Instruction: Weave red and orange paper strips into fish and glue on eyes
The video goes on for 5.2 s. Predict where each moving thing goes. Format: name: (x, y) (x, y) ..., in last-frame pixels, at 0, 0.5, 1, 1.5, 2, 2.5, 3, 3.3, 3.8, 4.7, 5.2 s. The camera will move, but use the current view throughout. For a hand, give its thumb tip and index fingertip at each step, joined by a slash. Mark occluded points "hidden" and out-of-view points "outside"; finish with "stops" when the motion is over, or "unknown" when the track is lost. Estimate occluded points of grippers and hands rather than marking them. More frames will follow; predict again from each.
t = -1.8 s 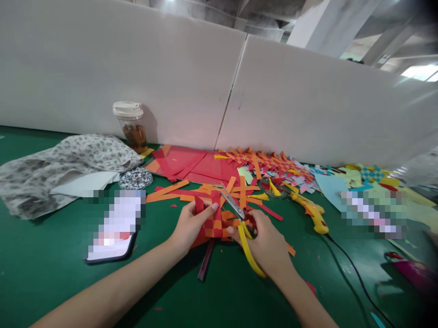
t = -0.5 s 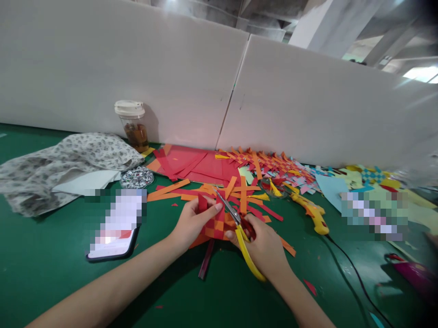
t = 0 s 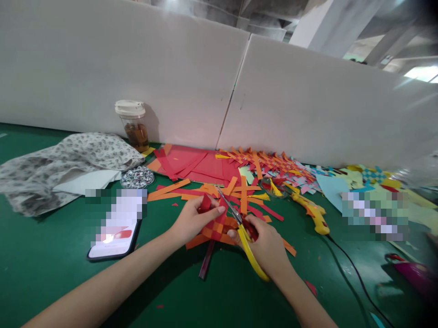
red and orange woven paper fish: (214, 223) (212, 217) (215, 220) (216, 217) (219, 221) (221, 222) (223, 220) (223, 221) (223, 221) (216, 211) (216, 213)
scissors with yellow and red handles: (243, 228) (252, 222) (251, 222) (244, 225) (239, 227) (239, 228) (240, 228) (240, 228) (241, 228) (264, 217) (259, 216)
left hand: (225, 207)/(220, 211) (222, 202)/(216, 204) (220, 208)/(216, 201) (216, 197)/(209, 200) (220, 200)/(215, 204) (222, 204)/(217, 209) (220, 203)/(219, 205) (220, 205)/(220, 206) (221, 204)/(220, 206) (210, 196)/(206, 196) (209, 195)/(206, 195)
right hand: (232, 230)/(244, 233) (240, 219)/(249, 224) (239, 220)/(250, 226) (234, 225)/(243, 224) (230, 228)/(241, 223) (229, 229)/(241, 221) (232, 231)/(242, 224) (232, 231)/(242, 224) (231, 230)/(243, 229) (249, 212)/(256, 218) (244, 214)/(256, 221)

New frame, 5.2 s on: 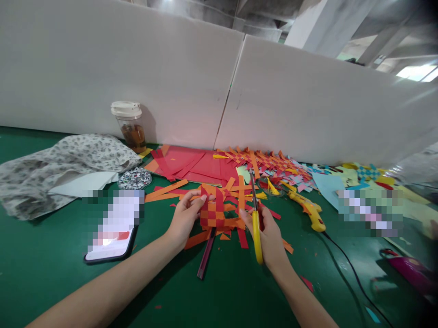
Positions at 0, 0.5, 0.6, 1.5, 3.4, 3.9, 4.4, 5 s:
red and orange woven paper fish: (214, 212) (213, 212) (214, 212) (213, 211) (216, 235) (215, 247) (212, 243) (212, 243)
scissors with yellow and red handles: (256, 214) (255, 214) (255, 214) (247, 202) (244, 221) stops
yellow hot glue gun: (309, 209) (309, 209) (309, 209) (309, 209) (321, 202) (271, 199) (257, 203) (253, 203)
dark maroon pen: (206, 255) (206, 255) (206, 255) (206, 255) (185, 213) (196, 207) stops
left hand: (206, 195)/(203, 195) (205, 194)/(204, 195) (205, 194)/(204, 195) (203, 193)/(200, 195) (207, 239)/(214, 224) (209, 249)/(218, 229) (146, 170)/(145, 176) (139, 169)/(139, 172)
right hand: (241, 213)/(253, 220) (241, 214)/(249, 217) (241, 214)/(249, 218) (249, 211)/(249, 206) (327, 202)/(328, 205) (263, 209)/(280, 192) (254, 219)/(272, 198) (251, 219)/(267, 198)

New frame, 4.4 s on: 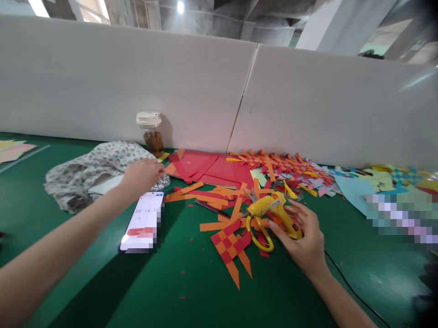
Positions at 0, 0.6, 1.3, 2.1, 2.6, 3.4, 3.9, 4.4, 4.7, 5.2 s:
yellow hot glue gun: (275, 206) (271, 206) (272, 207) (270, 206) (271, 206) (270, 207) (270, 206) (271, 207) (270, 207) (262, 214)
round clear tub of googly eyes: (159, 182) (159, 182) (159, 182) (158, 180) (150, 172) (184, 213) (181, 208) stops
left hand: (167, 173)/(167, 179) (160, 173)/(160, 175) (164, 169)/(160, 172) (164, 178)/(158, 174) (154, 170)/(151, 165) (188, 207)/(192, 207) (192, 207)/(188, 211) unknown
right hand: (271, 222)/(290, 202) (269, 222)/(285, 202) (271, 223)/(288, 202) (269, 222)/(286, 202) (270, 222)/(287, 202) (270, 223)/(285, 202) (270, 223)/(286, 203) (271, 225)/(287, 203) (271, 225)/(287, 203) (264, 230)/(277, 208)

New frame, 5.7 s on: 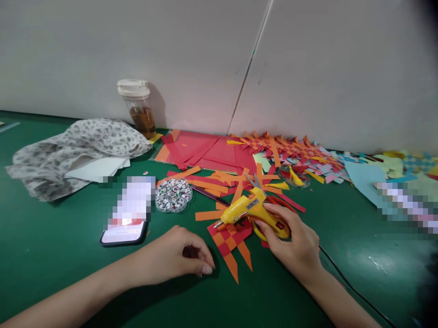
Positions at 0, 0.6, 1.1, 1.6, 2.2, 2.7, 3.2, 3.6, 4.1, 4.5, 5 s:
yellow hot glue gun: (253, 206) (252, 206) (251, 206) (251, 205) (252, 205) (252, 204) (252, 204) (264, 197) (272, 193) stops
googly eye: (204, 270) (204, 264) (204, 262) (205, 262) (205, 262) (204, 262) (205, 263) (206, 263) (214, 238) (215, 229) (214, 228)
left hand: (212, 271)/(214, 274) (208, 271)/(213, 265) (206, 276)/(212, 266) (207, 275)/(213, 265) (207, 276)/(213, 264) (207, 275)/(213, 264) (207, 276)/(213, 265) (209, 273)/(213, 265) (211, 239)/(219, 236) (214, 231)/(220, 227) (214, 230)/(219, 225)
right hand: (261, 219)/(266, 205) (263, 220)/(263, 207) (258, 220)/(266, 204) (254, 224)/(267, 201) (254, 226)/(266, 203) (255, 224)/(266, 202) (251, 224)/(265, 201) (259, 215)/(279, 194) (258, 218)/(260, 216) (251, 227)/(255, 222) (249, 235)/(255, 229)

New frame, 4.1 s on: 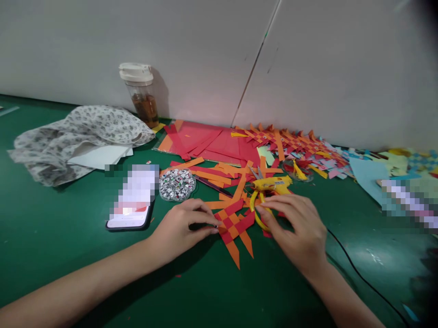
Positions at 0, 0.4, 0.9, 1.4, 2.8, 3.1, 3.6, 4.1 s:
googly eye: (218, 227) (220, 219) (219, 217) (219, 217) (216, 216) stops
left hand: (216, 228)/(224, 225) (219, 221)/(224, 217) (218, 219)/(223, 215) (218, 220)/(223, 214) (208, 217)/(217, 213) (192, 210)/(198, 204) stops
right hand: (263, 209)/(265, 207) (256, 217)/(260, 213) (254, 225)/(260, 219) (254, 227)/(261, 219) (257, 227)/(256, 219) (236, 233)/(226, 231) stops

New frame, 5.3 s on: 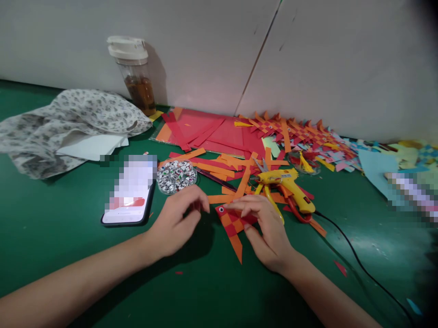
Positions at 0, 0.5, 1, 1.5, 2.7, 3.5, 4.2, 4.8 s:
red and orange woven paper fish: (233, 221) (233, 221) (233, 221) (233, 221) (233, 221) (233, 221) (239, 222) (259, 231)
googly eye: (221, 210) (221, 210) (221, 210) (221, 210) (221, 210) hidden hidden (244, 216)
left hand: (196, 213)/(209, 216) (217, 252)/(231, 239) (219, 252)/(229, 239) (220, 252)/(229, 239) (220, 252)/(231, 237) (220, 253)/(228, 240) (218, 252)/(239, 240) (215, 228)/(214, 227)
right hand: (247, 224)/(242, 220) (245, 225)/(236, 222) (244, 226)/(229, 219) (244, 226)/(227, 218) (251, 226)/(242, 220) (242, 228)/(224, 215) (257, 232)/(250, 229) (296, 231)/(308, 238)

